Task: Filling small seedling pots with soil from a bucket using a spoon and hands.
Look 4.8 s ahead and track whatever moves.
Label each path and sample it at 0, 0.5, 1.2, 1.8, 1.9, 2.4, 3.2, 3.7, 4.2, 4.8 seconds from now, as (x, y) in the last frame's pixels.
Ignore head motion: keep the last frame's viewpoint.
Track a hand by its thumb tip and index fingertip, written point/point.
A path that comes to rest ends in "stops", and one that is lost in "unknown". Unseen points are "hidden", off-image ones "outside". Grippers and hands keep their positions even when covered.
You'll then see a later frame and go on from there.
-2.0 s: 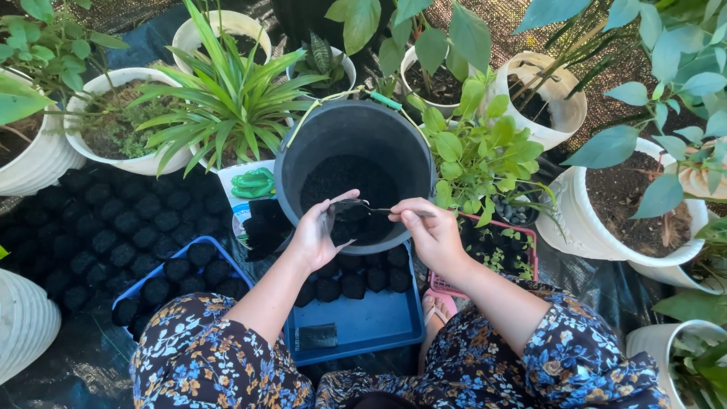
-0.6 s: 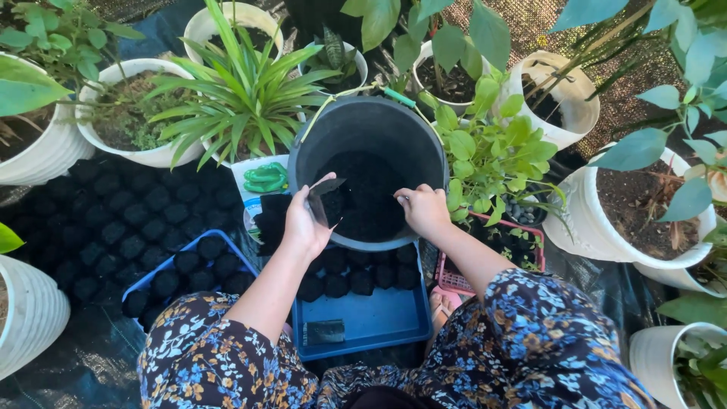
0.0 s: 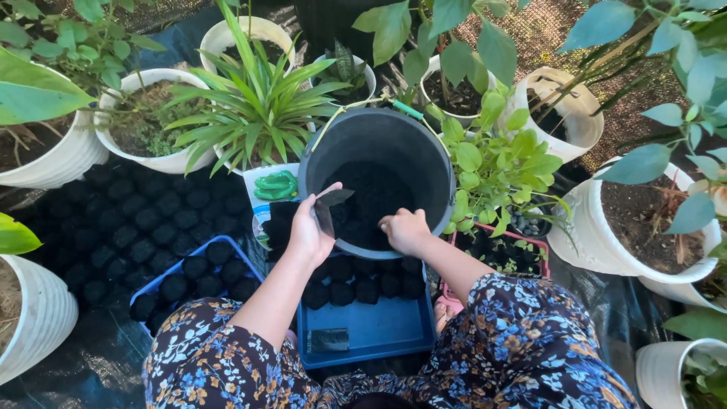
small black seedling bag: (331, 211) (339, 210) (334, 207) (350, 212) (351, 212) (347, 216) (354, 219) (354, 222) (354, 223) (341, 212)
metal spoon: (377, 226) (386, 231) (410, 212) (402, 202) (400, 203) (388, 218) (393, 223) (387, 232) (388, 233) (387, 214)
left hand: (315, 197)/(337, 183) (325, 193)/(351, 178) (319, 194)/(339, 182) (334, 199)/(353, 191) (336, 198)/(355, 189) (336, 193)/(361, 188) (343, 196)/(369, 194) (344, 197)/(370, 194) (344, 196)/(372, 193) (324, 195)/(348, 186)
right hand: (384, 224)/(383, 227) (396, 225)/(384, 225) (450, 200)/(430, 199) (443, 185)/(420, 187) (435, 192)/(413, 193) (413, 235)/(395, 233) (405, 243)/(396, 241) (405, 257)/(388, 254) (409, 258)/(393, 254) (418, 246)/(400, 240)

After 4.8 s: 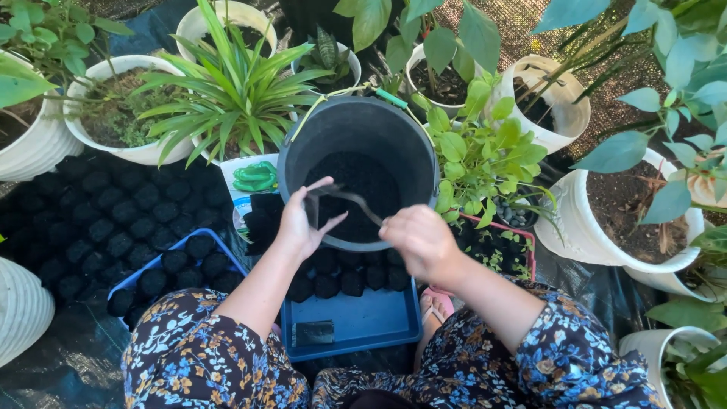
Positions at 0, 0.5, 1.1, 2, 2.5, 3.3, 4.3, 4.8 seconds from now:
small black seedling bag: (324, 206) (310, 191) (312, 186) (307, 181) (311, 180) stops
metal spoon: (366, 208) (385, 182) (362, 203) hidden hidden (347, 202) (373, 190) (389, 189)
left hand: (305, 188)/(330, 179) (292, 177)/(314, 162) (293, 169)/(316, 151) (288, 166)/(311, 148) (290, 166)/(314, 146) (294, 166)/(316, 148) stops
right hand: (398, 241)/(380, 235) (395, 180)/(389, 178) (363, 196)/(358, 196) (331, 182)/(327, 188) (324, 208)/(324, 209) (350, 203)/(353, 211) (377, 183)/(375, 187) (391, 183)/(393, 191)

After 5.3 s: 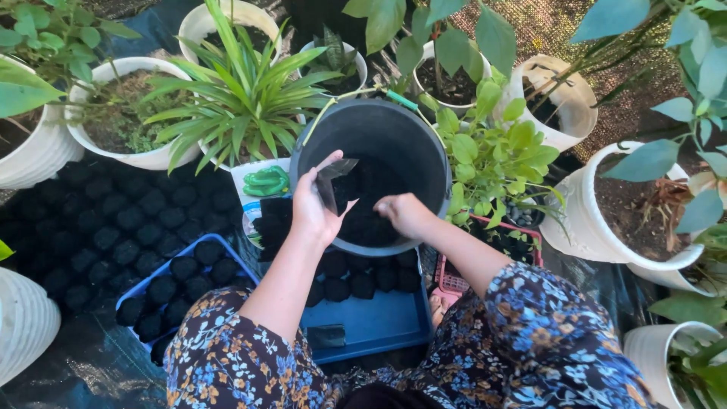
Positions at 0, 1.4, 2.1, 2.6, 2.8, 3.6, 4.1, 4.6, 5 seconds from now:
small black seedling bag: (333, 185) (331, 197) (319, 193) (324, 195) (332, 198) (347, 206) stops
metal spoon: hidden (379, 227) (394, 217) (412, 188) (413, 187) (381, 208) (389, 209) (382, 211) (378, 217)
left hand: (317, 168)/(340, 148) (315, 179)/(339, 164) (302, 179)/(323, 163) (306, 181)/(324, 167) (313, 184)/(330, 170) (328, 183)/(352, 171) (336, 184)/(362, 178) (327, 180)/(356, 176) (329, 183)/(357, 181)
right hand: (377, 205)/(374, 207) (390, 227)/(382, 223) (421, 198)/(403, 204) (460, 167)/(435, 173) (462, 162)/(436, 169) (406, 216)/(391, 223) (408, 214)/(396, 218) (406, 234)/(394, 231) (409, 244)/(392, 240)

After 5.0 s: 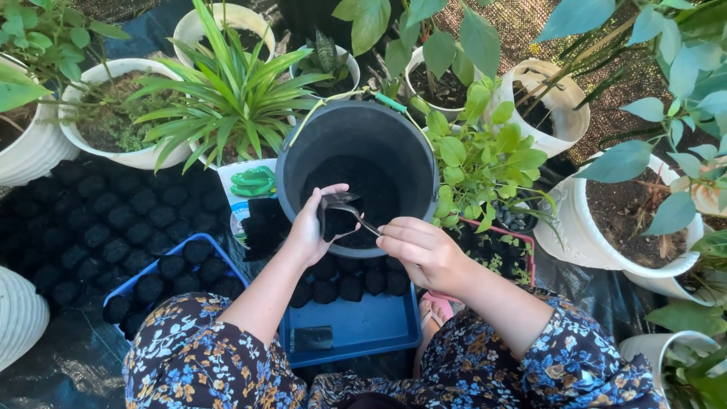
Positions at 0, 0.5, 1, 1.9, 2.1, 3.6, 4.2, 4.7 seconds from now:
small black seedling bag: (336, 215) (336, 215) (315, 202) (315, 204) (316, 203) (316, 204) (342, 209) (342, 211)
metal spoon: (361, 222) (361, 223) (375, 194) (362, 233) (371, 230) (392, 210) (385, 200) (390, 199)
left hand: (319, 186)/(347, 185) (318, 189)/(346, 186) (288, 188)/(314, 181) (294, 186)/(320, 179) (296, 187)/(322, 180) (296, 188)/(316, 178) (327, 184)/(348, 173) (325, 190)/(348, 182)
right hand: (391, 249)/(376, 245) (385, 246)/(372, 242) (408, 216)/(394, 218) (375, 232)/(366, 230) (388, 226)/(374, 226) (428, 184)/(409, 194) (422, 160)/(403, 180) (435, 150)/(417, 170)

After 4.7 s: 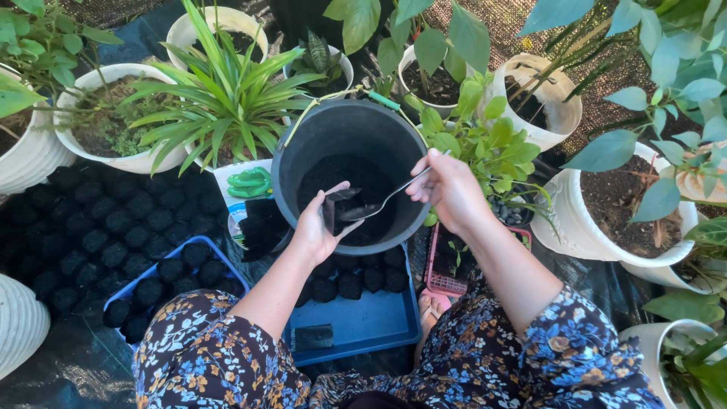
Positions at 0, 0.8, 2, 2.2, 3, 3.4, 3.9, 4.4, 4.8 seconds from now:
small black seedling bag: (341, 211) (335, 216) (325, 210) (317, 206) stops
metal spoon: (389, 199) (368, 213) (352, 224) (364, 195) (360, 224) (367, 224) (390, 217) (384, 220) (392, 202)
left hand: (323, 191)/(346, 182) (322, 191)/(349, 188) (306, 187)/(333, 180) (296, 186)/(323, 178) (287, 188)/(310, 178) (289, 185)/(313, 177) stops
right hand: (431, 148)/(414, 169) (396, 221)/(381, 221) (377, 244)/(366, 234) (405, 216)/(388, 212) (371, 225)/(366, 222) (374, 218)/(369, 219) (400, 202)/(388, 209) (404, 198)/(390, 208) (423, 175)/(404, 187)

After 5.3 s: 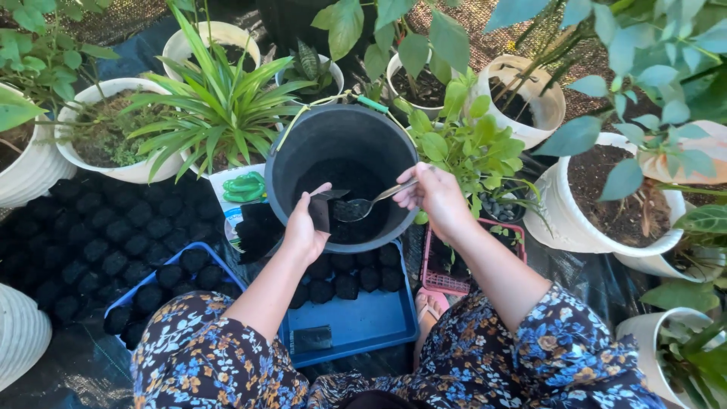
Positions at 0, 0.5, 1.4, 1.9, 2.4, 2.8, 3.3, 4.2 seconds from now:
metal spoon: (378, 198) (359, 228) (351, 202) (350, 200) (348, 199) (349, 213) (360, 195) (364, 195)
left hand: (307, 192)/(327, 180) (313, 202)/(339, 185) (304, 176)/(331, 167) (306, 177)/(331, 172) (303, 181)/(328, 174) (304, 183)/(329, 175) (316, 190)/(340, 186) (309, 191)/(334, 184)
right hand: (421, 165)/(400, 178) (371, 246)/(360, 251) (382, 212)/(369, 215) (373, 199)/(364, 205) (373, 201)/(363, 206) (369, 219)/(361, 223) (382, 189)/(373, 195) (387, 181)/(376, 187)

